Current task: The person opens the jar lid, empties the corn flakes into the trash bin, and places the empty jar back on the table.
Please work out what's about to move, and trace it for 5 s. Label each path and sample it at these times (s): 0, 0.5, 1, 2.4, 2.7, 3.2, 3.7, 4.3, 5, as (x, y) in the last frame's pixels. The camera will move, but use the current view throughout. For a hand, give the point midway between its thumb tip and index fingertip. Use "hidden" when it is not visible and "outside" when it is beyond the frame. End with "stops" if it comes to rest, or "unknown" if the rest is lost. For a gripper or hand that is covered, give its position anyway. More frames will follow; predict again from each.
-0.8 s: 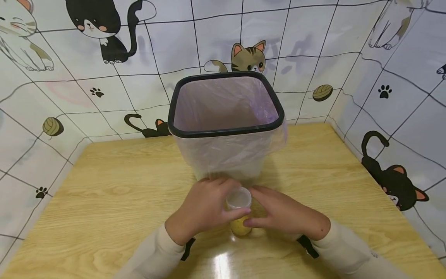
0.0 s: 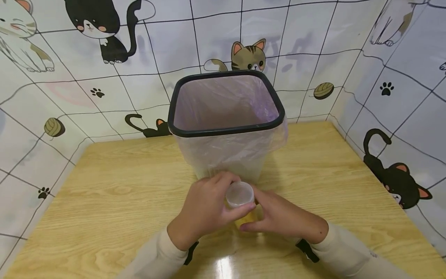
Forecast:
clear plastic jar of corn flakes: (246, 215) (247, 219) (247, 220) (250, 217) (251, 216) (252, 229) (251, 225) (253, 216) (252, 210)
round clear plastic jar lid: (240, 195) (239, 201) (237, 203) (239, 203) (238, 203) (241, 217) (240, 211) (243, 201) (241, 194)
left hand: (248, 197) (254, 199) (251, 200) (251, 200) (251, 200) (257, 212) (249, 206) (255, 198) (253, 191)
right hand: (239, 213) (239, 219) (238, 216) (239, 211) (238, 210) (240, 226) (238, 218) (244, 209) (242, 203)

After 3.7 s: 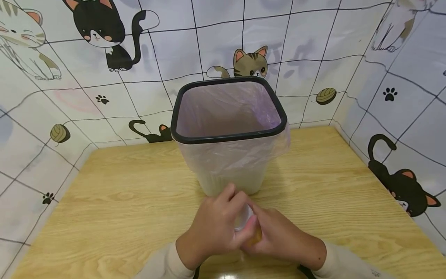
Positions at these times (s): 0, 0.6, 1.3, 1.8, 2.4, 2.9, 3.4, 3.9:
clear plastic jar of corn flakes: (254, 232) (255, 222) (255, 216) (253, 221) (252, 214) (251, 217) (253, 210) (253, 210)
round clear plastic jar lid: (242, 217) (245, 207) (244, 199) (239, 205) (239, 198) (237, 202) (241, 195) (242, 193)
left hand: (252, 213) (257, 204) (255, 197) (255, 202) (250, 197) (252, 198) (247, 195) (247, 193)
right hand: (240, 225) (246, 215) (245, 209) (242, 215) (244, 208) (241, 212) (246, 204) (246, 204)

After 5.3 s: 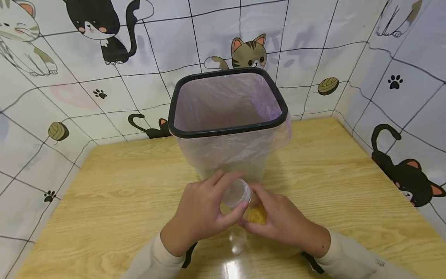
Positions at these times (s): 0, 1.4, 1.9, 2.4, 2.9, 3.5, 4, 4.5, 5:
clear plastic jar of corn flakes: (252, 208) (252, 207) (252, 206) (253, 198) (263, 185) (267, 181) (266, 182) (263, 183) (262, 185)
round clear plastic jar lid: (236, 193) (230, 188) (225, 183) (225, 181) (227, 180) (237, 198) (233, 211) (234, 214) (234, 221)
left hand: (248, 188) (239, 181) (234, 180) (232, 177) (234, 179) (243, 201) (240, 215) (240, 217) (236, 220)
right hand: (242, 206) (243, 205) (243, 204) (249, 197) (260, 187) (262, 182) (262, 182) (259, 184) (258, 186)

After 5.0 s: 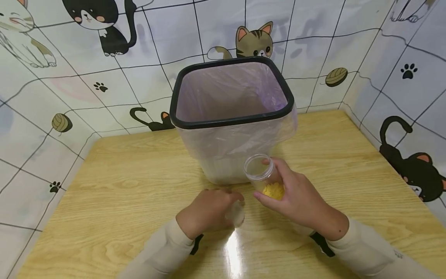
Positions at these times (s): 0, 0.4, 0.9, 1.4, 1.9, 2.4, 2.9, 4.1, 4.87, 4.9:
left hand: (239, 213) (239, 214) (239, 217) (243, 210) (236, 180) (222, 168) (203, 157) (187, 116) stops

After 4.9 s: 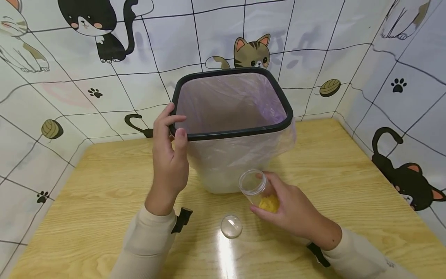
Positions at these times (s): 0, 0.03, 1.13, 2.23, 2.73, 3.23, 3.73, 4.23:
clear plastic jar of corn flakes: (261, 192) (261, 192) (276, 181) (308, 114) (292, 73) (263, 61) (241, 68) (229, 73)
right hand: (257, 193) (257, 193) (270, 180) (299, 113) (291, 77) (264, 65) (246, 70) (232, 77)

